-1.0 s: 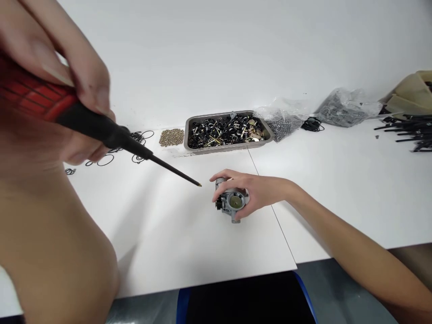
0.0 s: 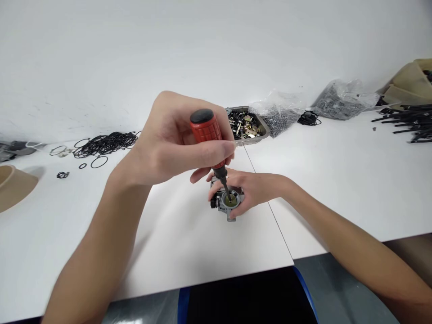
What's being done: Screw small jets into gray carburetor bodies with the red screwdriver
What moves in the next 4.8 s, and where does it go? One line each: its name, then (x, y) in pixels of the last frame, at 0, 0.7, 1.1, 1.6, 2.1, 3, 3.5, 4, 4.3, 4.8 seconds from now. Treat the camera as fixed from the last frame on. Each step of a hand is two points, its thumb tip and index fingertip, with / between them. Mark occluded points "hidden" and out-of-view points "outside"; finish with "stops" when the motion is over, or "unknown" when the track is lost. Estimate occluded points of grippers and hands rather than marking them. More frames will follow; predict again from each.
red and black screwdriver: (213, 148) (235, 149) (241, 150) (238, 152) (235, 159) (241, 148) (237, 150) (239, 151) (238, 156) (238, 160)
left hand: (236, 149)/(233, 159) (241, 161)/(287, 120) (253, 158)/(296, 105) (248, 151)/(292, 109) (245, 161)/(300, 123) (248, 151)/(297, 110) (259, 147)/(304, 109) (259, 155)/(292, 119) (248, 155)/(294, 115) (253, 167)/(288, 149)

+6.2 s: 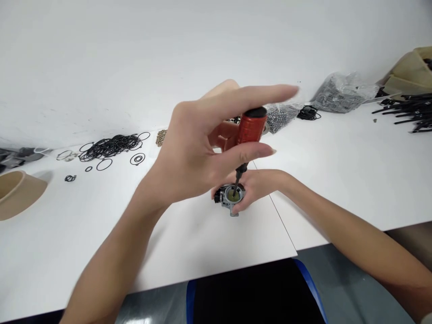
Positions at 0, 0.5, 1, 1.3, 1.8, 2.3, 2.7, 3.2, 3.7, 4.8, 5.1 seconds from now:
red and black screwdriver: (248, 144) (237, 143) (237, 143) (233, 145) (239, 148) (238, 147) (239, 150) (238, 147) (234, 147) (231, 140) (231, 142)
gray carburetor body: (230, 193) (231, 194) (230, 193) (231, 194) (231, 194) (230, 194) (231, 194) (231, 193) (231, 194) (220, 199) (220, 199)
left hand: (277, 147)/(294, 105) (266, 136)/(269, 101) (249, 138)/(271, 96) (257, 138)/(264, 103) (256, 143)/(286, 112) (257, 144)/(280, 110) (260, 144)/(287, 118) (253, 139)/(284, 101) (252, 133)/(285, 106) (246, 136)/(252, 71) (249, 147)/(256, 84)
right hand: (235, 213)/(214, 199) (235, 214)/(214, 200) (235, 215)/(215, 200) (234, 214)/(214, 200) (235, 215)/(214, 200) (235, 214)/(214, 200) (235, 214)/(214, 199) (235, 215)/(214, 200) (234, 215)/(214, 200) (255, 117)/(225, 114) (234, 123)/(227, 129)

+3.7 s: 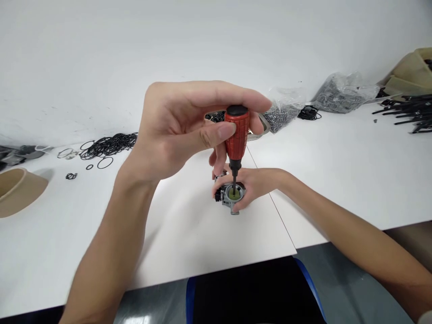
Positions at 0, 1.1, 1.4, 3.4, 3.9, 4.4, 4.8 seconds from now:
left hand: (254, 130)/(286, 103) (248, 133)/(254, 69) (251, 144)/(258, 82) (263, 150)/(245, 128) (249, 158)/(258, 131) (267, 146)/(267, 124) (249, 139)/(256, 119)
right hand: (235, 213)/(214, 198) (257, 114)/(228, 110) (237, 119)/(229, 126) (230, 179)/(229, 175) (219, 180)/(218, 174) (219, 174)/(221, 171) (220, 175)/(220, 171)

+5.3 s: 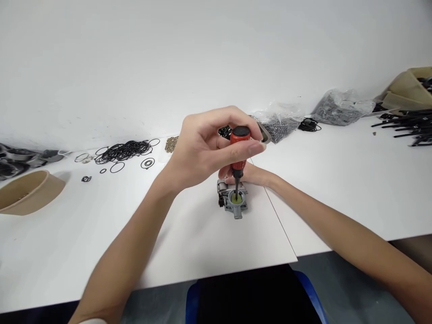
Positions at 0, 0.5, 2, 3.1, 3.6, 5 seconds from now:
red and black screwdriver: (238, 157) (248, 164) (238, 161) (236, 157) (238, 157) hidden
left hand: (263, 148)/(256, 141) (259, 157)/(268, 147) (251, 158)/(257, 150) (256, 152)/(237, 143) (254, 152)/(249, 143) unknown
right hand: (224, 182)/(225, 179) (223, 182)/(218, 178) (222, 183)/(218, 177) (222, 183)/(221, 182) (222, 183)/(218, 178) (250, 199)/(244, 198)

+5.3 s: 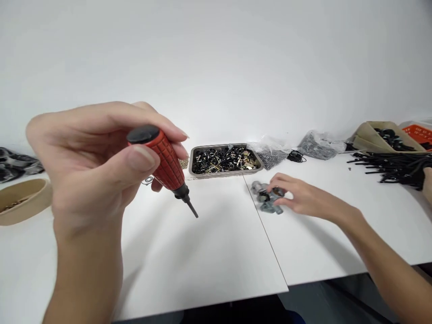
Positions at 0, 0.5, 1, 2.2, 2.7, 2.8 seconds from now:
red and black screwdriver: (167, 167) (168, 169) (180, 166) (201, 168) (203, 171) (204, 170)
gray carburetor body: (268, 198) (344, 180) hidden (348, 173) hidden hidden
right hand: (276, 199)/(269, 194) (353, 177)/(349, 174) unknown

